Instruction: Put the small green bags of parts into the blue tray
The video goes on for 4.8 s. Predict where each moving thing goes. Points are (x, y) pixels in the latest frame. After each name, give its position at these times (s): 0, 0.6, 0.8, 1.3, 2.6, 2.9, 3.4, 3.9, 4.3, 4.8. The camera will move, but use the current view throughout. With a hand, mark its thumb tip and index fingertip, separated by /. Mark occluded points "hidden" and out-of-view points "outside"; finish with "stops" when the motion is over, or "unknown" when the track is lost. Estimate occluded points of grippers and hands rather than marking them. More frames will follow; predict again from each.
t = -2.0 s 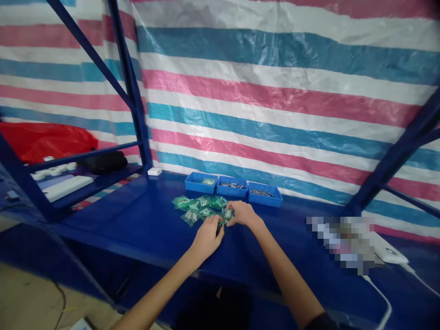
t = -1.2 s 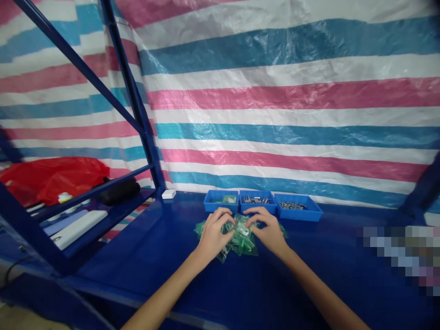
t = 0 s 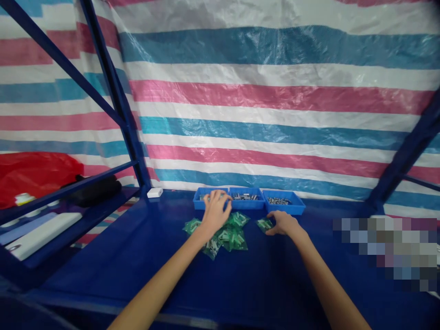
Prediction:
small green bag of parts: (265, 225) (254, 216) (245, 210) (242, 213) (207, 195) (207, 195) (207, 195) (207, 195) (207, 195) hidden
small green bag of parts: hidden hidden hidden hidden (245, 215) (244, 203) (241, 215) (246, 204) (243, 203) (213, 194)
left hand: (228, 202)/(232, 202) (248, 217)/(244, 206) (244, 211)/(245, 213) (242, 212)/(243, 212) (235, 233)/(243, 222) (239, 205)/(242, 206) (238, 203)/(239, 214) (240, 205)/(243, 215) (240, 208)/(243, 208) (210, 192)/(208, 192)
right hand: (269, 233)/(267, 218) (255, 222)/(256, 215) (244, 216)/(246, 207) (249, 210)/(248, 213) (246, 211)/(242, 209) (244, 205)/(241, 199) (245, 212)/(236, 209) (249, 205)/(248, 193) (253, 208)/(251, 213) (242, 220)/(242, 212)

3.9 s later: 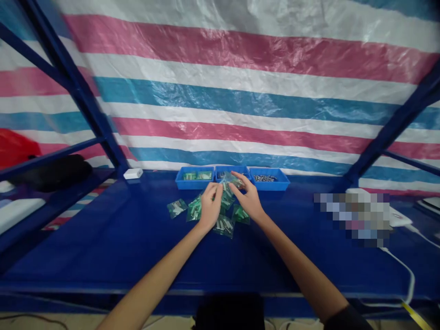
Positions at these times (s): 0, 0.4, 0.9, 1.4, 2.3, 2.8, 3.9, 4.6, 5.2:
small green bag of parts: (229, 183) (225, 182) (195, 175) (188, 177) hidden hidden hidden hidden hidden
small green bag of parts: (241, 215) (241, 215) (241, 215) (241, 215) (237, 209) (224, 190) (189, 176) stops
left hand: (222, 186)/(225, 195) (222, 188)/(225, 188) (190, 172)/(189, 173) (182, 175)/(181, 170) (191, 180)/(193, 182) (222, 192)/(221, 190) (182, 176)/(186, 171) (189, 178)/(192, 172) (184, 179)/(183, 176)
right hand: (231, 185)/(231, 172) (235, 188)/(233, 192) (225, 200)/(225, 192) (227, 205)/(226, 205) (239, 217)/(241, 205) (225, 195)/(226, 190) (226, 192)/(226, 190) (227, 200)/(224, 198) (209, 237)/(206, 206)

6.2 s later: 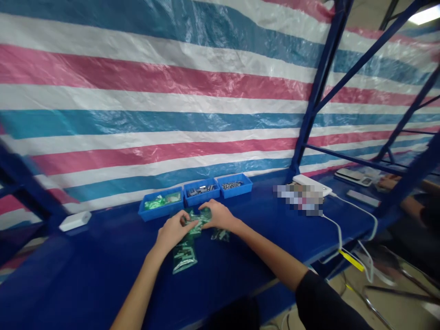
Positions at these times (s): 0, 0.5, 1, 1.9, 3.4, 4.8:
small green bag of parts: (199, 220) (200, 212) (193, 214) (154, 204) hidden hidden
small green bag of parts: hidden hidden hidden (190, 230) (189, 232) (192, 209)
left hand: (197, 221)/(189, 224) (199, 213)/(193, 214) (193, 213)/(190, 215) (143, 210)/(146, 201) (162, 209)/(163, 206) (187, 209)/(186, 209)
right hand: (202, 230)/(200, 210) (191, 231)/(194, 196) (201, 208)/(198, 210) (202, 212)/(198, 208) (194, 231)/(188, 228) (200, 209)/(197, 205)

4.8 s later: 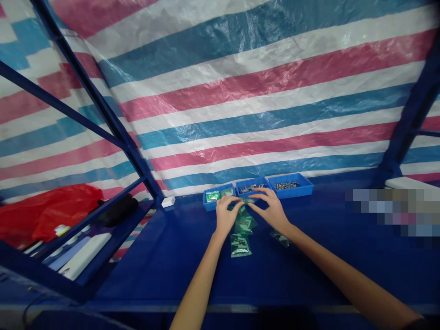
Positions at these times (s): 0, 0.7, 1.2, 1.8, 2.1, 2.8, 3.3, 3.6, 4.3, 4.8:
small green bag of parts: (245, 203) (211, 187) (213, 192) hidden hidden (213, 195) (215, 188) (217, 189) (216, 189) (213, 185)
left hand: (241, 202)/(240, 202) (209, 185)/(212, 188) (213, 186)/(214, 187) (228, 186)/(224, 183) (225, 183)/(222, 179) (215, 192)/(213, 193) (213, 184)/(216, 187) (217, 185)/(217, 185) (216, 185)/(214, 186) (209, 181)/(209, 183)
right hand: (253, 204)/(250, 199) (252, 206)/(248, 205) (252, 207)/(247, 207) (251, 209)/(248, 207) (252, 209)/(250, 208) (252, 213)/(247, 214) (251, 214)/(247, 215) (251, 215)/(247, 216) (251, 218)/(248, 215) (253, 209)/(250, 210)

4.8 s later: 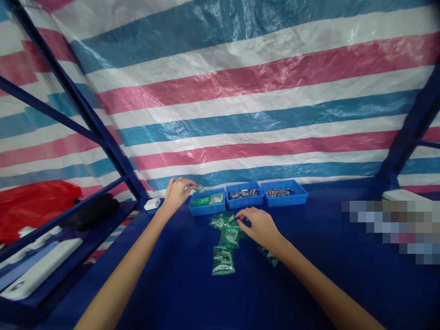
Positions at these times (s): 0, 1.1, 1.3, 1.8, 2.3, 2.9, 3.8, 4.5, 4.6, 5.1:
small green bag of parts: (199, 190) (206, 197) (206, 198) (206, 198) hidden hidden hidden hidden hidden hidden
small green bag of parts: (269, 256) (269, 256) (274, 251) (262, 233) (248, 203) (247, 201) (218, 198) (203, 192) (203, 195) (202, 191)
left hand: (195, 185)/(197, 186) (203, 200)/(201, 201) (202, 200)/(200, 200) (256, 213)/(252, 201) (241, 202)/(241, 207) (242, 202)/(237, 199) (218, 195)/(218, 196) (202, 188)/(203, 189) (201, 190)/(202, 191) (199, 189)/(198, 186)
right hand: (240, 220)/(237, 221) (257, 241)/(257, 227) (271, 265)/(255, 232) (251, 233)/(254, 225) (243, 206)/(242, 196) (245, 202)/(243, 198) (244, 209)/(241, 204) (235, 223)/(233, 225) (234, 229)/(231, 231) (234, 229)/(232, 227)

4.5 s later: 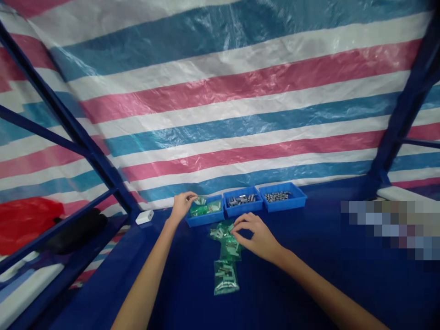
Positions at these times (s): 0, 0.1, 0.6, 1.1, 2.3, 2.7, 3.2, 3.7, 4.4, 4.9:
small green bag of parts: (231, 248) (231, 248) (231, 248) (231, 248) hidden (245, 218) (250, 203) (248, 207) (249, 206) (217, 196)
small green bag of parts: (225, 277) (225, 277) (225, 277) (225, 277) (225, 277) (228, 263) (253, 249) stops
left hand: (198, 198)/(199, 198) (198, 200)/(198, 200) (195, 198)/(194, 195) (195, 202)/(196, 200) (254, 258)/(268, 249) (264, 271)/(270, 267) (245, 201)/(236, 198) (250, 207)/(250, 219) (244, 209)/(243, 209) (220, 193)/(218, 192)
right hand: (235, 234)/(233, 237) (235, 241)/(231, 243) (234, 240)/(232, 238) (235, 243)/(234, 244) (236, 241)/(230, 229) (244, 231)/(239, 209) (248, 214)/(249, 193) (254, 202)/(253, 193) (252, 209)/(250, 208) (251, 212)/(246, 200)

